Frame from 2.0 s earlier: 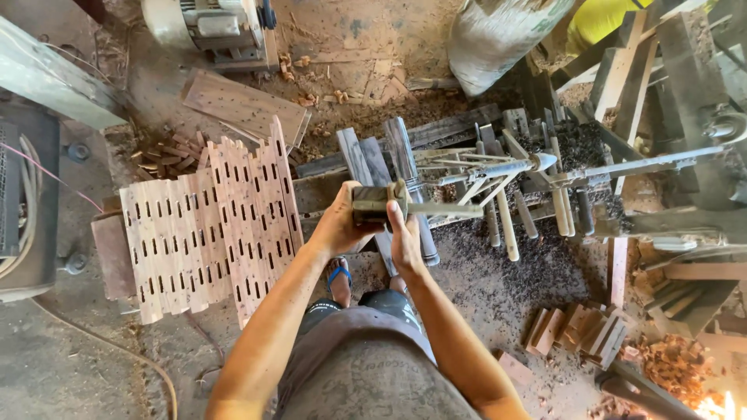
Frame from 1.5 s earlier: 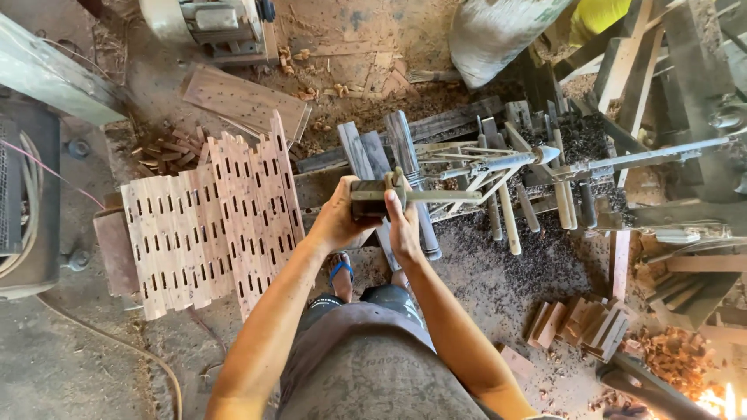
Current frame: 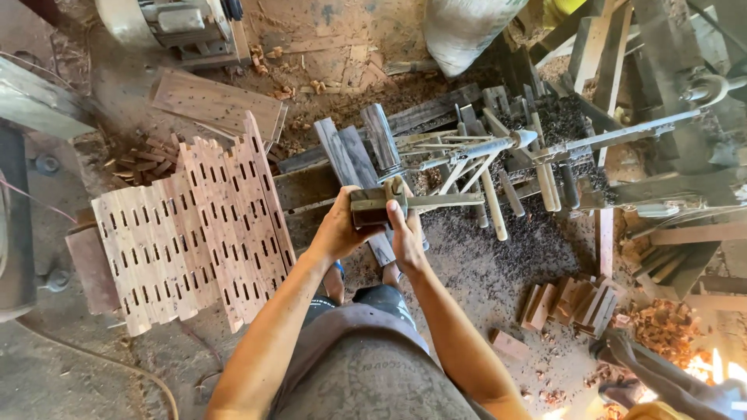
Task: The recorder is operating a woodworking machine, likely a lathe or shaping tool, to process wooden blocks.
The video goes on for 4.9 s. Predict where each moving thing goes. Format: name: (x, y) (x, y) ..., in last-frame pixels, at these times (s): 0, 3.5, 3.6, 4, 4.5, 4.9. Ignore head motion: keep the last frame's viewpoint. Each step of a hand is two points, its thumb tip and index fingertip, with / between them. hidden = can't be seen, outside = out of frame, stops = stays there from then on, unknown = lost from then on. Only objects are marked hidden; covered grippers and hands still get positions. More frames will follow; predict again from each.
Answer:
wooden marking gauge: (399, 202) hidden (503, 297) (439, 208) (391, 175) (377, 161)
dark square wooden block: (369, 209) (309, 205) stops
square wooden block with pale grained side: (353, 189) (345, 178) (344, 176) (374, 209) (361, 181) (348, 184)
left hand: (383, 232)/(361, 195) (360, 197)/(339, 184) (363, 205)/(342, 187) (378, 216)/(360, 187) (379, 202)/(354, 165) (355, 189)/(350, 168)

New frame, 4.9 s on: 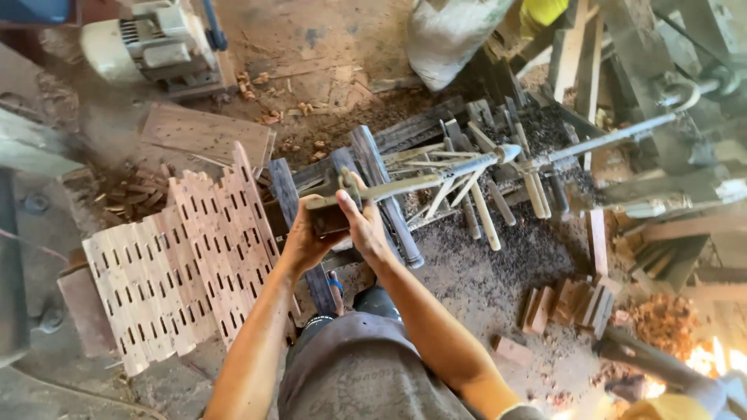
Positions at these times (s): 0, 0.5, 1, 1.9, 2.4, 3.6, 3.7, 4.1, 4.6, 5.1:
wooden marking gauge: (355, 195) (342, 214) (353, 208) (394, 233) (387, 219) (380, 202) (376, 210) (373, 207) (400, 209) (416, 210)
square wooden block with pale grained side: (329, 217) (307, 211) (323, 209) (364, 227) (357, 222) (354, 215) (346, 212) (344, 206) (343, 197) (373, 218)
left hand: (336, 223)/(331, 201) (333, 231)/(309, 197) (344, 225)/(319, 195) (379, 244)/(361, 206) (369, 242)/(354, 205) (369, 236)/(345, 202) (363, 231)/(338, 196) (362, 229)/(340, 195) (357, 212)/(335, 185) (382, 249)/(360, 190)
right hand: (342, 197)/(351, 174) (330, 213)/(343, 182) (341, 210)/(350, 185) (393, 230)/(394, 210) (378, 220)/(384, 196) (378, 206)/(374, 192) (369, 208)/(368, 189) (368, 205)/(371, 184) (410, 215)/(392, 193) (421, 210)/(406, 198)

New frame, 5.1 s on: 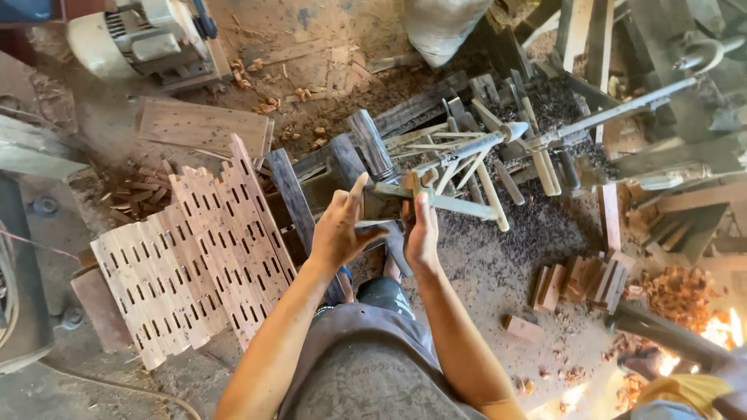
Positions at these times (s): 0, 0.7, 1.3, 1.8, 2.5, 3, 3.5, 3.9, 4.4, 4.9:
wooden marking gauge: (420, 196) (395, 196) (388, 184) (471, 188) (449, 262) (510, 254) (480, 231) (404, 198) (373, 196) (369, 173)
square wooden block with pale grained side: (376, 208) (365, 196) (360, 195) (369, 200) (373, 279) (346, 225) (370, 201) (357, 212) (343, 204) (345, 201)
left hand: (387, 238)/(361, 179) (380, 219)/(360, 182) (378, 219)/(358, 182) (383, 223)/(362, 187) (357, 238)/(372, 255) (343, 219)/(340, 219) (373, 219)/(347, 199) (362, 231)/(339, 201) (364, 222)/(336, 190) (362, 223)/(334, 186)
right hand: (426, 197)/(409, 184) (389, 203)/(394, 178) (386, 187)/(388, 164) (479, 210)/(482, 164) (458, 267)/(449, 250) (525, 263)/(508, 239) (493, 238)/(476, 212) (413, 200)/(399, 186) (366, 201)/(368, 175) (365, 177)/(369, 159)

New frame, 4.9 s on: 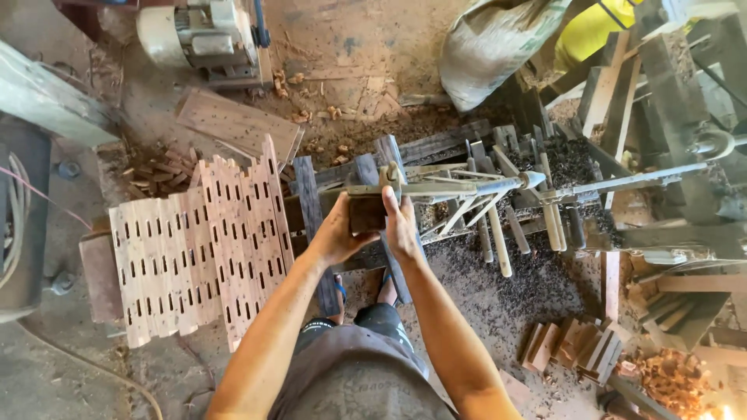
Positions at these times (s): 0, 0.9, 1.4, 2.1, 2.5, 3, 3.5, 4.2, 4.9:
wooden marking gauge: (393, 188) (414, 211) (411, 223) (445, 210) (457, 214) (426, 223) (414, 206) (425, 201) (433, 220)
square wooden block with pale grained side: (366, 210) (386, 223) (382, 221) (400, 224) (400, 235) (385, 219) (385, 214) (387, 222) (398, 224)
left hand: (378, 234)/(359, 194) (392, 251)/(379, 194) (388, 243)/(379, 205) (404, 249)/(390, 210) (401, 260)/(403, 210) (396, 241)/(379, 201) (395, 238)/(380, 199) (394, 244)/(382, 207) (393, 235)/(387, 202)
right hand: (390, 191)/(395, 176) (409, 217)/(414, 197) (404, 224)/(413, 202) (454, 203)/(441, 193) (454, 205)/(466, 199) (433, 224)/(420, 207) (412, 205)/(398, 203) (426, 200)/(427, 191) (445, 214)/(423, 200)

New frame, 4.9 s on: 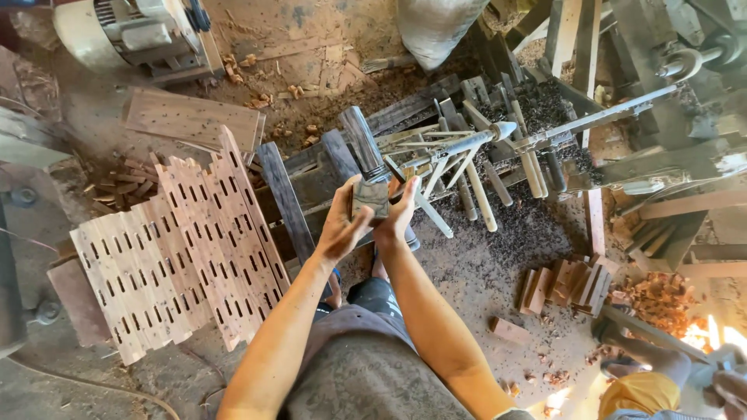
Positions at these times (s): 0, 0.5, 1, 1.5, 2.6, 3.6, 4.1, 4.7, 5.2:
wooden marking gauge: (409, 189) (402, 185) (389, 200) (388, 204) (455, 200) (456, 268) (551, 272) (544, 261) (528, 276)
square wooden block with pale grained side: (371, 198) (351, 222) (350, 202) (357, 201) (362, 214) (393, 277) (358, 233) (365, 251) (358, 265)
left hand: (367, 211)/(357, 177) (360, 250)/(349, 199) (367, 224)/(343, 189) (374, 221)/(350, 188) (377, 238)/(356, 202) (360, 249)/(365, 265) (367, 235)/(352, 226) (371, 262)/(347, 256) (362, 262)/(343, 248)
right hand: (419, 180)/(395, 169) (415, 178)/(391, 178) (392, 199)/(384, 184) (381, 204)/(384, 182) (444, 216)/(451, 177) (452, 275)/(468, 252) (550, 275)/(548, 259) (543, 261)/(541, 248) (519, 271)/(520, 259)

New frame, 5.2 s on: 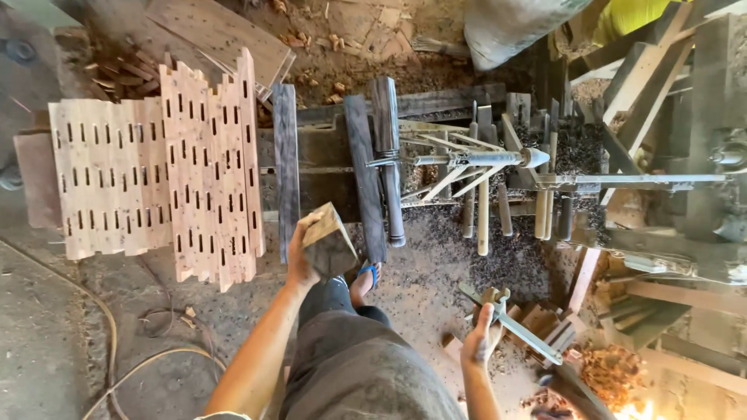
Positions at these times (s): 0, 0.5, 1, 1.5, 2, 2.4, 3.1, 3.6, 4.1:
wooden marking gauge: (497, 313) (494, 323) (490, 325) (489, 320) (490, 323) stops
square wooden block with pale grained side: (329, 241) (330, 241) (316, 255) (321, 259) (322, 260) (324, 254) (339, 246) (332, 238) (336, 238)
left hand: (335, 239)/(320, 218) (337, 248)/(324, 221) (335, 252)/(309, 246) (344, 257)/(316, 256) (345, 258)/(318, 254) (342, 246)/(308, 244) (340, 260)/(334, 230) (306, 225)/(316, 208) (332, 239)/(314, 209)
right hand: (491, 305)/(496, 293) (490, 317)/(485, 310) (486, 318)/(485, 310) (482, 314)/(482, 304) (485, 316)/(488, 303) (486, 319)/(487, 311) (487, 327)/(482, 319) (486, 320)/(477, 316) (490, 319)/(489, 312)

